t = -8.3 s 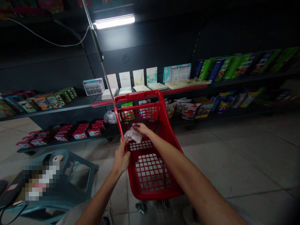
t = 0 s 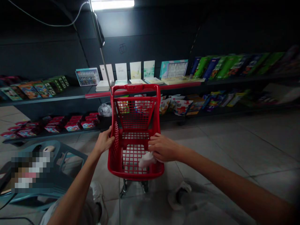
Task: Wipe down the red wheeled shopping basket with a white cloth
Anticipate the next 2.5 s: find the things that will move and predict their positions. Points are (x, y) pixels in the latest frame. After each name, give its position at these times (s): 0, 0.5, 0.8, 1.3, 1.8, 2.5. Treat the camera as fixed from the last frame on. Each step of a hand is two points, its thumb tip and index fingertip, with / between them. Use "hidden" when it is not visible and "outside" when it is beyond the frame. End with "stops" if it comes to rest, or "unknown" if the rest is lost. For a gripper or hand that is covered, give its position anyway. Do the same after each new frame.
red wheeled shopping basket: (135, 133) (138, 129) (138, 127) (144, 125) (149, 121) (145, 120)
white cloth: (147, 160) (136, 160) (149, 127) (168, 114) (128, 142) (148, 133)
left hand: (114, 137)/(116, 128) (133, 146)/(133, 140) (141, 162)/(137, 160) (137, 155)/(133, 159) (132, 148)/(128, 151) (129, 140)/(127, 145)
right hand: (154, 154)/(154, 155) (135, 158)/(135, 154) (154, 126)/(152, 124) (176, 117)/(172, 110) (137, 146)/(130, 142) (141, 141)/(141, 135)

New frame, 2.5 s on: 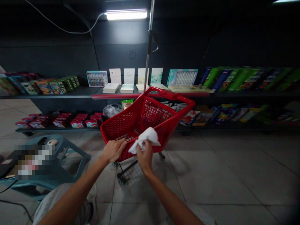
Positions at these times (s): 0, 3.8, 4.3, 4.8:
red wheeled shopping basket: (144, 125) (140, 129) stops
white cloth: (146, 139) (184, 129) (177, 135) (171, 140)
left hand: (126, 143)/(123, 148) (116, 144)/(112, 148) stops
right hand: (138, 146)/(138, 140) (176, 135)/(177, 130) unknown

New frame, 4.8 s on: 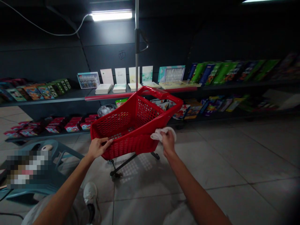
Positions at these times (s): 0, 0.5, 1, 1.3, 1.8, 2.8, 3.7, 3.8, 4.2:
red wheeled shopping basket: (133, 126) (132, 127) (127, 127) (125, 128) (121, 129) (116, 127) (119, 128) stops
white cloth: (163, 134) (202, 119) (157, 109) (155, 113) (139, 124) (151, 103) (126, 135) (135, 141) (139, 134)
left hand: (111, 141)/(107, 148) (103, 137)/(100, 143) (116, 137)/(115, 134) (111, 135)/(110, 132) (134, 139)/(134, 134) (124, 145)/(120, 138) (117, 136)/(119, 139) (116, 134)/(117, 139) (110, 133)/(107, 142)
right hand: (161, 131)/(162, 131) (191, 125)/(201, 116) (166, 113)/(162, 111) (162, 119)/(158, 115) (141, 127)/(136, 124) (160, 100)/(154, 101) (131, 148)/(126, 146) (141, 141)/(134, 142) (149, 130)/(143, 133)

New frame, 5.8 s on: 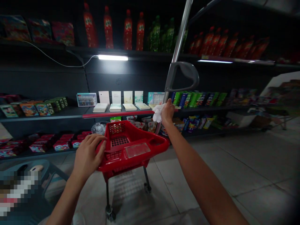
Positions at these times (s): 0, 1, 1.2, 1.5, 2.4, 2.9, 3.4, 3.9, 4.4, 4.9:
red wheeled shopping basket: (126, 147) (116, 148) (114, 148) (113, 147) (116, 142) (117, 141) (120, 141) (120, 138) (121, 137) (122, 136)
white cloth: (158, 113) (144, 138) (136, 143) (126, 148) (130, 150) (137, 142) (145, 148) (122, 145) (116, 155) (116, 167)
left hand: (105, 144)/(107, 141) (98, 148)/(101, 148) (92, 144)/(94, 142) (97, 147)/(99, 141) (106, 152)/(108, 145) (108, 147)/(110, 141) (111, 145)/(113, 140) (114, 144)/(116, 138) stops
right hand: (171, 96)/(159, 103) (151, 122)/(144, 131) (144, 128)/(137, 138) (134, 132)/(127, 143) (130, 143)/(129, 145) (139, 146)/(139, 138) (148, 144)/(150, 142) (118, 152)/(121, 145) (114, 161)/(111, 158) (115, 171)/(113, 170)

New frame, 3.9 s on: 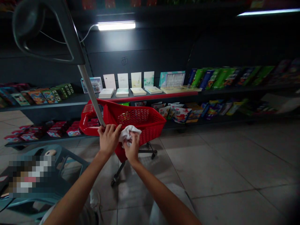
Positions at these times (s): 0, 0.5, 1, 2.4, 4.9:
white cloth: (129, 134) (123, 144) (125, 155) (155, 135) hidden
right hand: (125, 141)/(128, 133) (121, 149)/(118, 146) (124, 158)/(121, 157) (155, 134)/(156, 131) unknown

